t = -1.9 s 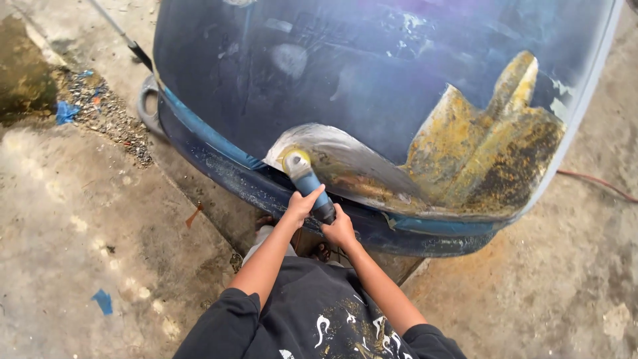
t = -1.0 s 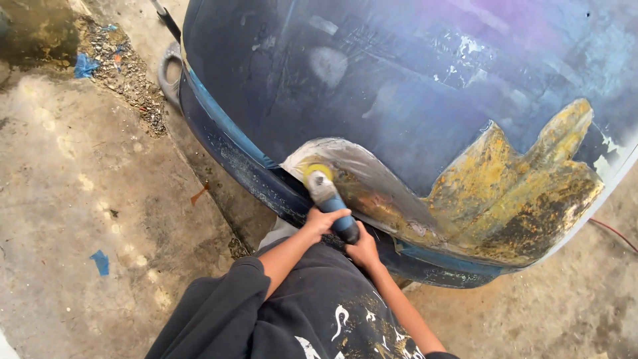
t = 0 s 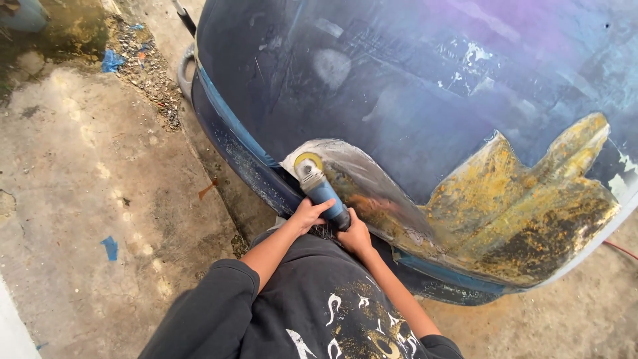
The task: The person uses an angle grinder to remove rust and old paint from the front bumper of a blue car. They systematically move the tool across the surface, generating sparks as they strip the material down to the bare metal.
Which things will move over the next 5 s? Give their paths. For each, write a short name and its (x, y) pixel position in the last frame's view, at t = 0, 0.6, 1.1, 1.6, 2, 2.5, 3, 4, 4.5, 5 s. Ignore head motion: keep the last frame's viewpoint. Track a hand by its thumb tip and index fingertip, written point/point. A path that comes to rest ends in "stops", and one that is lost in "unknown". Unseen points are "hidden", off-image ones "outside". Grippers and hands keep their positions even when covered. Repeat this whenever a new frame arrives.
blue angle grinder with yellow disc: (320, 190) (308, 193) (292, 208) (288, 208) (313, 189) (325, 184) (314, 185) (300, 198) (306, 197) (310, 203)
left hand: (338, 200)/(318, 196) (325, 198)/(307, 198) (315, 200)/(290, 216) (312, 204)/(291, 210) (338, 192)/(316, 191) (346, 192)/(323, 188) (337, 189)/(312, 189) (325, 196)/(296, 207) (333, 197)/(305, 205) (339, 202)/(309, 211)
right hand: (340, 233)/(342, 217) (331, 232)/(332, 215) (325, 244)/(325, 217) (323, 242)/(323, 218) (334, 230)/(340, 211) (337, 226)/(343, 209) (331, 227)/(335, 208) (323, 234)/(326, 215) (329, 236)/(334, 212) (334, 240)/(336, 219)

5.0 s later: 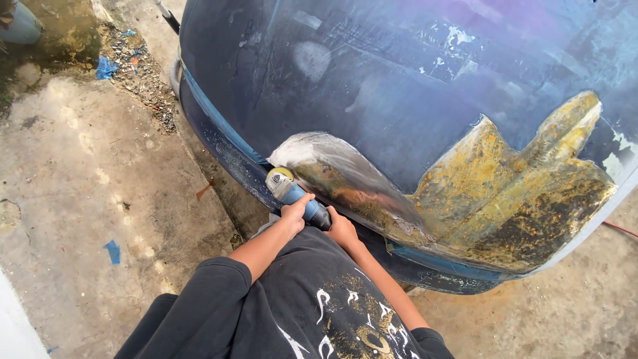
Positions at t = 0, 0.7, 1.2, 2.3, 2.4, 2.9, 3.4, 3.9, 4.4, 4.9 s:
blue angle grinder with yellow disc: (295, 196) (319, 188) (313, 191) (290, 188) (315, 203) (339, 210) (375, 236) (313, 204) (353, 225) (357, 234)
left hand: (323, 193)/(296, 205) (343, 189)/(318, 191) (335, 190)/(311, 198) (303, 214)/(289, 193) (323, 232)/(314, 209) (343, 240)/(339, 222) (378, 264)/(374, 239) (317, 233)/(311, 210) (353, 253)/(349, 228) (357, 260)/(353, 233)
right hand: (321, 233)/(323, 211) (336, 229)/(342, 210) (336, 229)/(339, 211) (270, 222)/(298, 213) (291, 232)/(319, 227) (312, 237)/(336, 234) (343, 257)/(368, 260) (286, 232)/(312, 228) (318, 247)/(345, 247) (323, 252)/(346, 254)

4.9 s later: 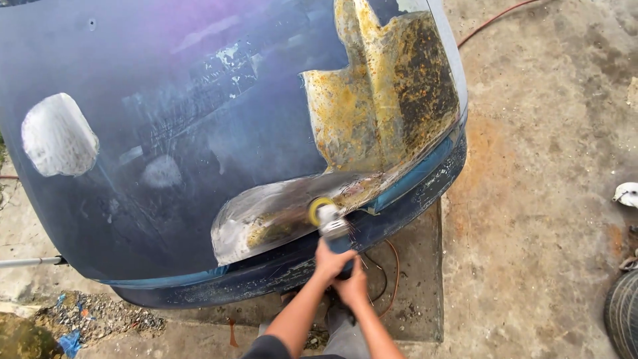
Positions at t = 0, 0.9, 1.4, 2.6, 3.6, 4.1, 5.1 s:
blue angle grinder with yellow disc: (335, 234) (338, 227) (344, 228) (305, 257) (337, 235) (318, 249) (357, 232)
left hand: (354, 252)/(333, 236) (355, 245)/(337, 234) (366, 243)/(344, 232) (330, 272)/(307, 264) (351, 255)/(333, 238) (339, 267)/(316, 255) (371, 253)/(350, 238)
right hand: (330, 276)/(348, 256) (334, 275)/(353, 250) (344, 272)/(358, 249) (307, 302)/(324, 274) (323, 276)/(345, 256) (312, 292)/(330, 268) (342, 275)/(364, 254)

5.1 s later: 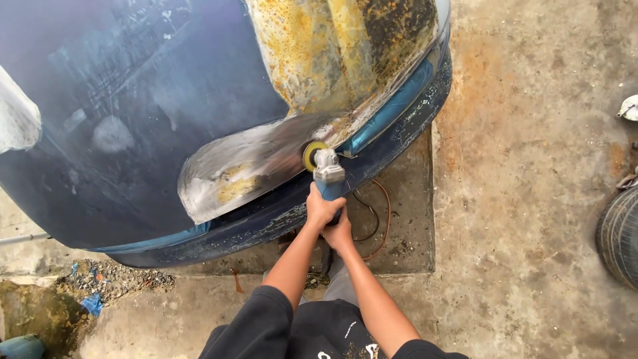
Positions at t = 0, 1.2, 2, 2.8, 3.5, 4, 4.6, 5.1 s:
blue angle grinder with yellow disc: (328, 179) (249, 218) (229, 221) (275, 173) (251, 202) (247, 200) (253, 179) (264, 186)
left hand: (343, 199)/(322, 186) (215, 283)/(213, 263) (108, 352)/(107, 338) (155, 319)/(155, 308) (263, 199)/(261, 202) (261, 185)/(260, 196) (261, 163)/(261, 174) (274, 166)/(277, 176)
right hand: (316, 223)/(339, 201) (246, 259)/(263, 235) (242, 258)/(253, 235) (277, 214)/(290, 195) (275, 239)/(279, 209) (281, 218)/(271, 192) (291, 189)/(277, 166) (305, 186)/(287, 167)

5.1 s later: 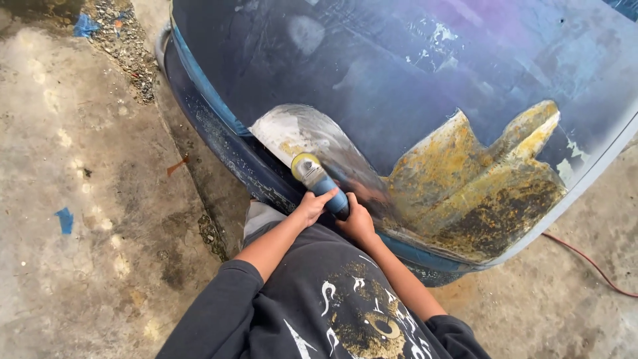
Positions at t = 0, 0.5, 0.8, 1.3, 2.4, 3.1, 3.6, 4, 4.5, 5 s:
blue angle grinder with yellow disc: (320, 183) (332, 182) (336, 188) (336, 194) (288, 164) (292, 167) (293, 165) (294, 164) (261, 153) (274, 157)
left hand: (344, 190)/(329, 188) (353, 189)/(337, 188) (356, 198)/(339, 194) (354, 199)/(340, 196) (307, 168)/(292, 170) (312, 176)/(297, 172) (314, 175)/(296, 174) (304, 181)/(301, 174) (269, 177)/(260, 161) (275, 183)/(268, 160)
right hand: (336, 220)/(345, 197) (344, 221)/(355, 200) (347, 228)/(358, 207) (347, 232)/(359, 211) (301, 202)/(313, 181) (305, 205)/(316, 186) (304, 207)/(320, 183) (289, 204)/(306, 190) (239, 183)/(263, 181) (244, 177)/(264, 181)

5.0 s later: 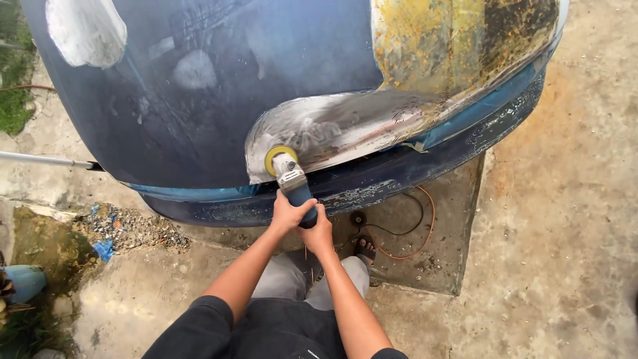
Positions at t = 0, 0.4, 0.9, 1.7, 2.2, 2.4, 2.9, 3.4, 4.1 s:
blue angle grinder with yellow disc: (292, 184) (291, 182) (305, 189) (305, 196) (293, 205) (312, 197) (326, 193) (340, 186) (313, 185)
left hand: (316, 200)/(292, 191) (315, 198)/(291, 189) (329, 206)/(304, 197) (325, 214)/(301, 204) (320, 215)/(293, 210) (335, 214)/(307, 204) (351, 210)/(322, 199) (360, 204)/(334, 195) (337, 200)/(311, 195)
right hand: (291, 225)/(308, 209) (293, 224)/(307, 208) (304, 229)/(319, 214) (303, 233)/(316, 218) (302, 242)/(314, 223) (309, 236)/(323, 219) (323, 234)/(337, 217) (332, 228)/(347, 212) (317, 228)/(329, 212)

